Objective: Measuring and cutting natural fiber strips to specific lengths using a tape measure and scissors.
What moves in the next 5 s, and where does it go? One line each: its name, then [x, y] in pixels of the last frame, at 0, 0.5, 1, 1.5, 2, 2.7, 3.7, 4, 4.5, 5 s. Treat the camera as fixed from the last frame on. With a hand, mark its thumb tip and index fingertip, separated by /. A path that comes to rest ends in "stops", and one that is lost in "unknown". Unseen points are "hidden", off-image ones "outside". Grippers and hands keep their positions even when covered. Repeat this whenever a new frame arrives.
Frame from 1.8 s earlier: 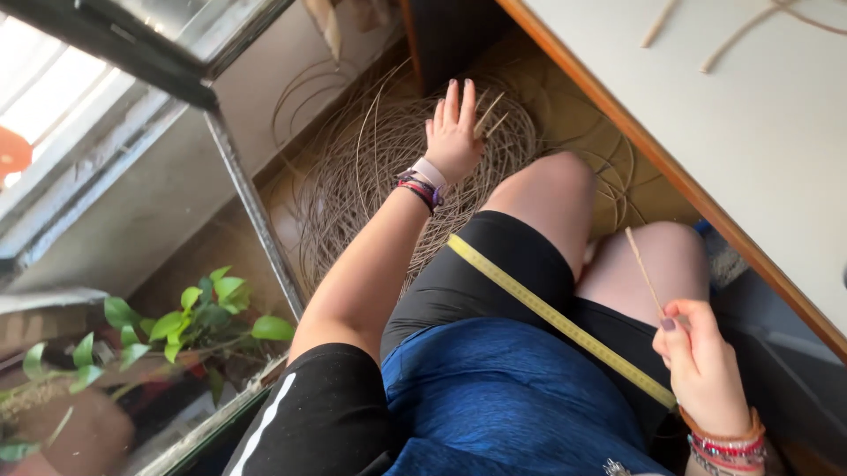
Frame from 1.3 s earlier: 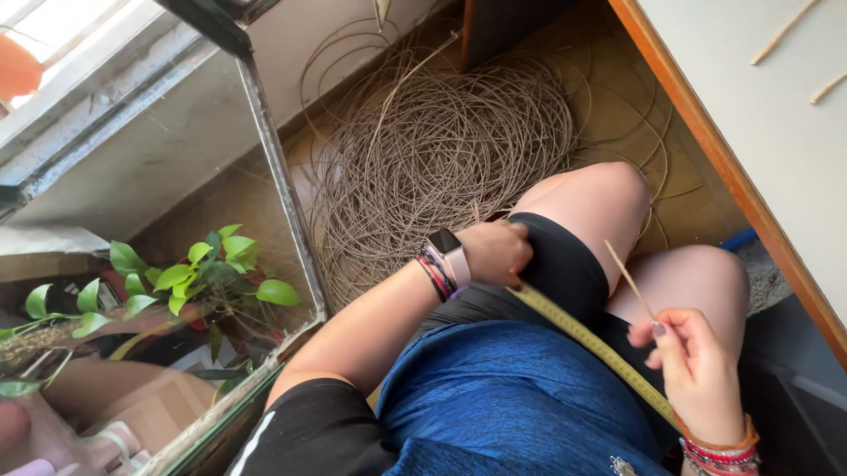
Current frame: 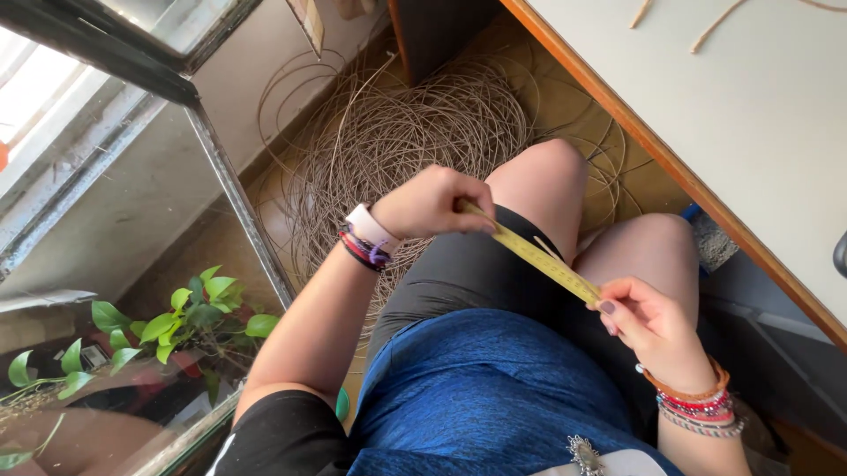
yellow tape measure: [532, 254] [536, 236] [556, 245] [590, 268] [673, 341] [661, 344] [761, 369] [774, 373] [801, 380] [822, 398]
long tan fiber strand: [553, 257] [538, 232] [549, 239] [548, 256] [501, 259] [586, 327] [628, 331] [639, 335] [643, 336] [646, 340]
left hand: [494, 230]/[494, 220] [523, 225]/[528, 207] [504, 193]/[505, 190] [431, 148]/[438, 145] [614, 322]/[605, 325] [542, 261]/[551, 232] [571, 291]/[565, 299] [563, 281]/[554, 288] [560, 270]/[546, 282] [541, 258]/[528, 272]
right hand: [606, 302]/[599, 300] [568, 269]/[564, 268] [602, 296]/[594, 285] [666, 380]/[651, 382] [637, 343]/[621, 342] [687, 393]/[669, 389] [726, 405]/[710, 396] [731, 411]/[716, 405] [744, 424]/[726, 416] [758, 443]/[740, 432]

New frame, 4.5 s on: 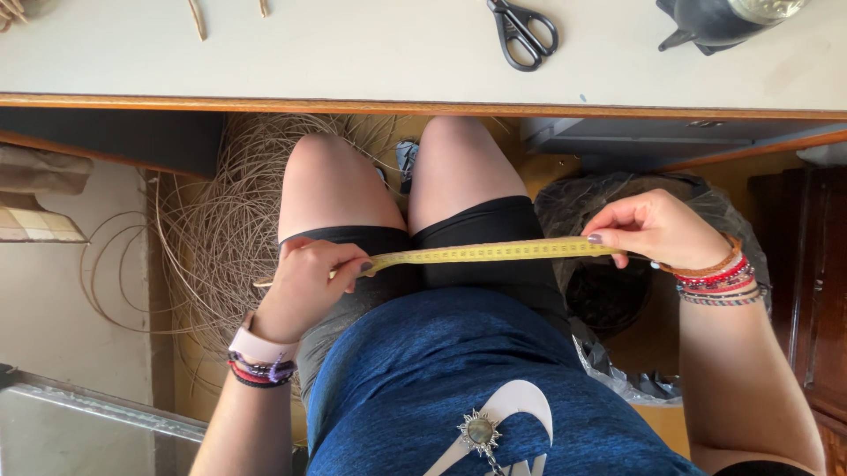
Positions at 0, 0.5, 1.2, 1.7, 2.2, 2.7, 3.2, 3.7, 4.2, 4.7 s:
yellow tape measure: [457, 253] [465, 253] [435, 227] stops
long tan fiber strand: [470, 245] [476, 244] [486, 239] [457, 217] [375, 194] [452, 228] [426, 188] [441, 215] [327, 241] [418, 167]
left hand: [362, 260]/[366, 275] [340, 264]/[348, 279] [415, 260]/[417, 227] [466, 239]/[474, 248] [179, 159]/[194, 136] [383, 225]/[383, 152] [238, 206]/[252, 209] [378, 236]/[370, 207] [454, 237]/[452, 181] [406, 183]/[439, 183]
right hand: [595, 238]/[583, 241] [618, 240]/[605, 242] [599, 241]/[593, 241] [486, 212]/[473, 216] [510, 225]/[492, 229] [533, 226]/[519, 236] [625, 187]/[605, 198] [517, 212]/[505, 220] [470, 212]/[464, 215] [430, 194]/[427, 185]

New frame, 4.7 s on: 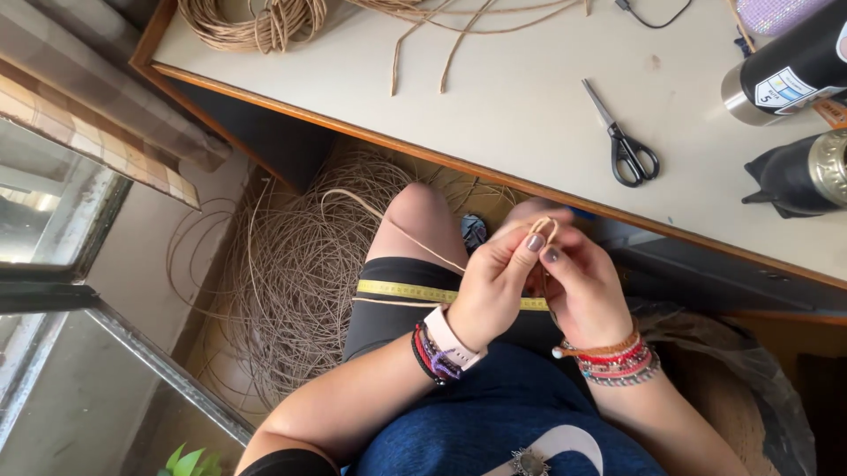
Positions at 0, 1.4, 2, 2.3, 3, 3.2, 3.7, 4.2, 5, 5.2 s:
yellow tape measure: [434, 294] [434, 294] [434, 294] [434, 294] [434, 294] [434, 294] [387, 295] [474, 322] [476, 283] [458, 276]
long tan fiber strand: [543, 227] [519, 276] [516, 276] [493, 254] [402, 238] [370, 209] [418, 260] [453, 252] [438, 249] [418, 259]
left hand: [540, 234]/[563, 242] [461, 289]/[466, 288] [490, 283]/[494, 268] [407, 251]/[407, 238] [379, 244]/[377, 231] [357, 253]/[354, 243] [426, 292]/[420, 293] [505, 318]/[512, 320] [477, 287]/[477, 277] [475, 272]/[479, 276]
right hand: [540, 253]/[537, 245] [580, 292]/[578, 298] [550, 285]/[537, 281] [590, 277]/[566, 264] [446, 237]/[438, 236] [435, 225]/[435, 226] [469, 274]/[465, 275] [565, 299]/[545, 283] [510, 274]/[507, 270] [473, 268]/[473, 263]

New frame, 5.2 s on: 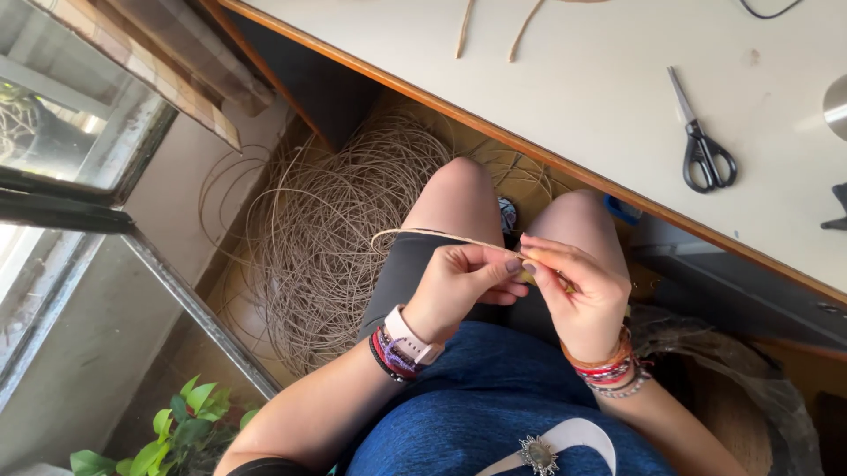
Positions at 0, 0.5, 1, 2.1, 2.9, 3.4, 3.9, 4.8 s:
yellow tape measure: [529, 271] [512, 259] [477, 256] [502, 301] [540, 322] [537, 321] [526, 321] [513, 310]
long tan fiber strand: [463, 239] [453, 211] [481, 234] [463, 279] [570, 316] [581, 323] [564, 322] [642, 243]
left hand: [521, 262]/[523, 266] [489, 227]/[492, 235] [359, 183]/[370, 186] [400, 254]/[394, 265] [550, 311]/[544, 315] [538, 306]/[530, 312] [520, 306]/[513, 314] [608, 248]/[611, 253]
right hand: [523, 258]/[523, 253] [538, 267]/[530, 248] [613, 311]/[600, 308] [630, 336]/[623, 337] [627, 339]/[618, 333] [641, 351]/[631, 346] [619, 348]/[611, 341] [710, 192]/[730, 155]

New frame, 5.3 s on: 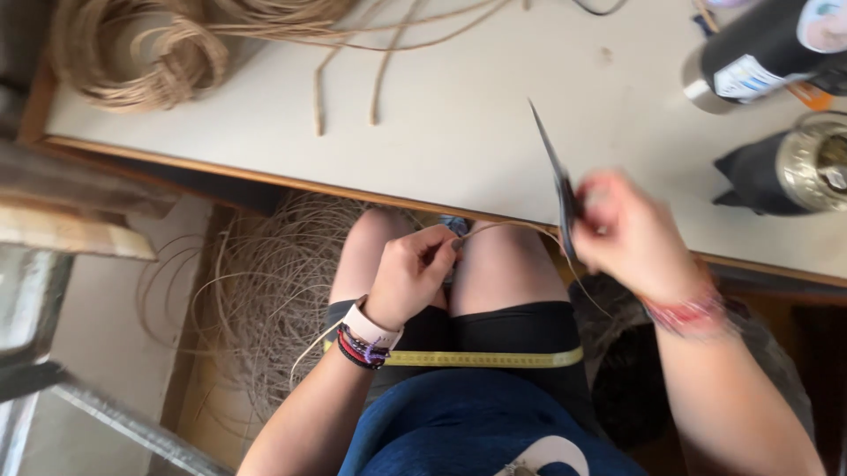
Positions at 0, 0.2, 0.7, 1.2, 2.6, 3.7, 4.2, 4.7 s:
black-handled scissors: [564, 192] [528, 317] [477, 346] [540, 180] stops
long tan fiber strand: [496, 225] [472, 236] [481, 315] [480, 296] [441, 283] [490, 308] [493, 290] [507, 300]
left hand: [454, 242]/[460, 255] [434, 258]/[437, 279] [449, 350]/[443, 377] [452, 321]/[453, 347] [230, 255]/[245, 245] [410, 321]/[402, 269] [324, 289]/[318, 302] [359, 323]/[364, 336]
right hand: [569, 230]/[576, 195] [520, 354]/[508, 333] [463, 383]/[467, 368] [556, 208]/[554, 180] [617, 319]/[591, 314] [602, 330]/[590, 332] [693, 326]/[671, 336] [658, 324]/[640, 332]

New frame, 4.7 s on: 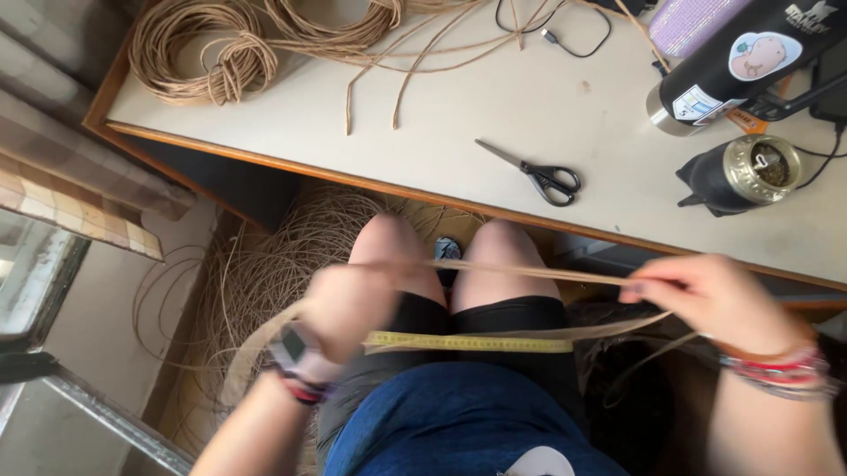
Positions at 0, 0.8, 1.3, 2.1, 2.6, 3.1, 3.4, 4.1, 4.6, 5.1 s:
long tan fiber strand: [510, 270] [507, 259] [503, 265] [504, 253] [508, 264] [510, 275] [507, 290] [396, 316] [499, 290] [492, 268]
left hand: [375, 292]/[378, 306] [361, 261]/[363, 268] [378, 290]/[386, 298] [357, 280]/[378, 268] [367, 277]/[383, 271] [414, 286]/[434, 271] [471, 310]/[466, 253] [532, 323]/[530, 283] [453, 302]/[451, 250] [358, 257]/[365, 260]
right hand: [638, 287]/[624, 298] [658, 292]/[644, 298] [645, 285]/[627, 292] [653, 286]/[637, 287] [650, 278]/[633, 280] [604, 287]/[591, 295] [570, 296]/[560, 298] [524, 299]/[522, 303] [553, 294]/[544, 297] [622, 298]/[608, 297]

